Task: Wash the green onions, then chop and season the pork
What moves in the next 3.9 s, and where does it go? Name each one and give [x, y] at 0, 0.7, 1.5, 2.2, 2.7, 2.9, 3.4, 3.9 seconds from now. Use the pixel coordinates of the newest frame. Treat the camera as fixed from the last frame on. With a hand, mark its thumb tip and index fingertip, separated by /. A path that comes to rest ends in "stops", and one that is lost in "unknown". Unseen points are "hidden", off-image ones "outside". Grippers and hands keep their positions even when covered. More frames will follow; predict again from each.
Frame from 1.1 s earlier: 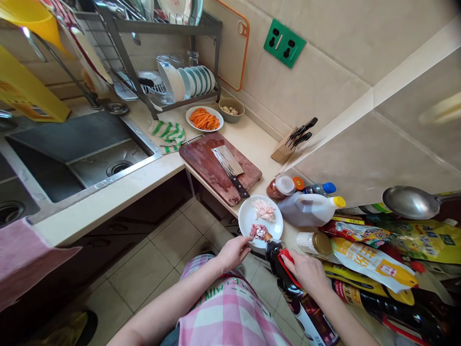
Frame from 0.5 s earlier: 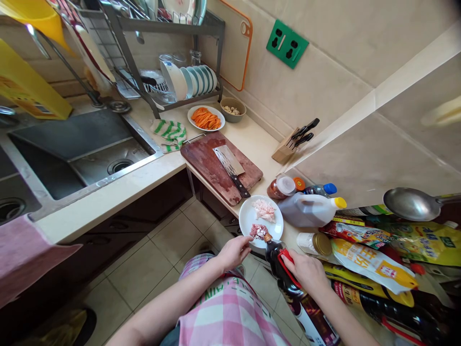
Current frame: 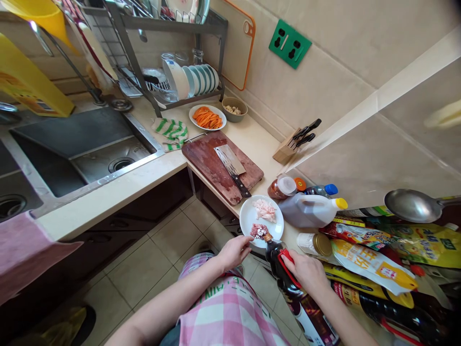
large soy sauce bottle with red handle and white-edged label: [301, 298] [300, 297] [297, 297] [326, 289] [345, 285] [386, 307] [387, 309] [422, 337]
left hand: [250, 249]/[255, 241] [248, 249]/[253, 241] [248, 250]/[253, 243] [270, 273]/[275, 266] unknown
right hand: [285, 255]/[292, 261] [284, 253]/[291, 259] [286, 255]/[291, 262] [351, 300]/[346, 295] [381, 316]/[372, 302] [448, 344]/[435, 323] [405, 313]/[397, 306] [447, 340]/[432, 318]

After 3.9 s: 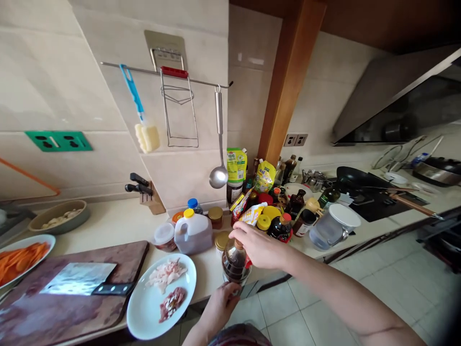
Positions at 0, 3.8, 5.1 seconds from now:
pile of sliced lean red pork: [172, 304] [175, 300] [180, 297]
left hand: [237, 298]/[242, 292] [173, 303]/[173, 295] [173, 300]/[177, 293]
right hand: [244, 247]/[231, 244] [240, 293]/[242, 296] [186, 286]/[185, 290]

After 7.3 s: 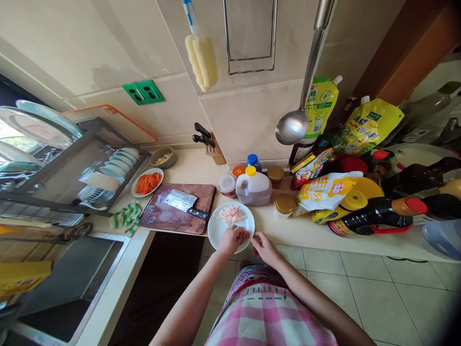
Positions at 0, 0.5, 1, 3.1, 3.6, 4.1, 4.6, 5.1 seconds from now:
translucent water pitcher with white lid: [444, 238] [444, 238] [444, 238] [444, 238] [362, 257] [309, 269] [259, 259] [247, 259]
pile of sliced lean red pork: [243, 235] [242, 235] [238, 240] [243, 234] [240, 235] [238, 236] [236, 237] [231, 238]
left hand: [242, 238]/[247, 234] [242, 238]/[244, 233] [240, 243]/[242, 242] [242, 236]/[243, 232] [239, 241]/[242, 243] unknown

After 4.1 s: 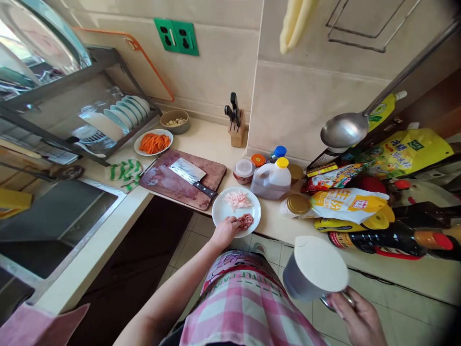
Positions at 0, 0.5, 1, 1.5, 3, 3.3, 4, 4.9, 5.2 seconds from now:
translucent water pitcher with white lid: [314, 270] [271, 250] [259, 247] [258, 246] [255, 246] stops
pile of sliced lean red pork: [244, 222] [241, 223] [237, 222] hidden [235, 222] stops
right hand: [333, 293]/[330, 289] [280, 254]/[288, 263] [263, 240]/[279, 249] [261, 236]/[277, 243] [255, 234]/[270, 242] stops

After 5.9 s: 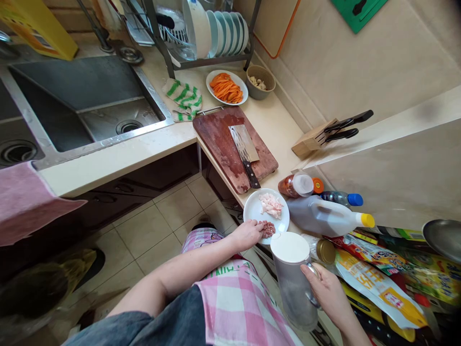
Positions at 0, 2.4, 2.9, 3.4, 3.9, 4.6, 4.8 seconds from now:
pile of sliced lean red pork: [267, 229] [279, 233] [274, 232] [277, 234] [275, 234] [274, 240] [273, 235]
left hand: [262, 235]/[263, 234] [275, 240]/[282, 229] [271, 237]/[272, 229] [282, 238]/[279, 237] [275, 237]/[274, 234] [277, 243]/[278, 244] [271, 235]/[272, 235]
right hand: [303, 265]/[312, 282] [348, 343]/[342, 334] [281, 239]/[279, 238] [282, 240]/[279, 243] stops

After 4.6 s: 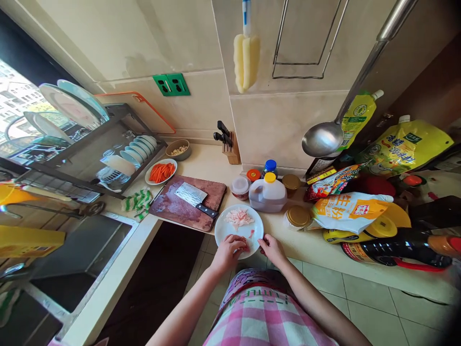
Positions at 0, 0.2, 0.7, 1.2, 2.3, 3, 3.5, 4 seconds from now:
pile of sliced lean red pork: [242, 246] [248, 241] [247, 239] [251, 239] [248, 241] stops
left hand: [245, 247]/[249, 247] [245, 243]/[247, 242] [253, 239]/[256, 237] [249, 240]/[250, 243] [253, 245]/[254, 245] [250, 243]/[249, 240] unknown

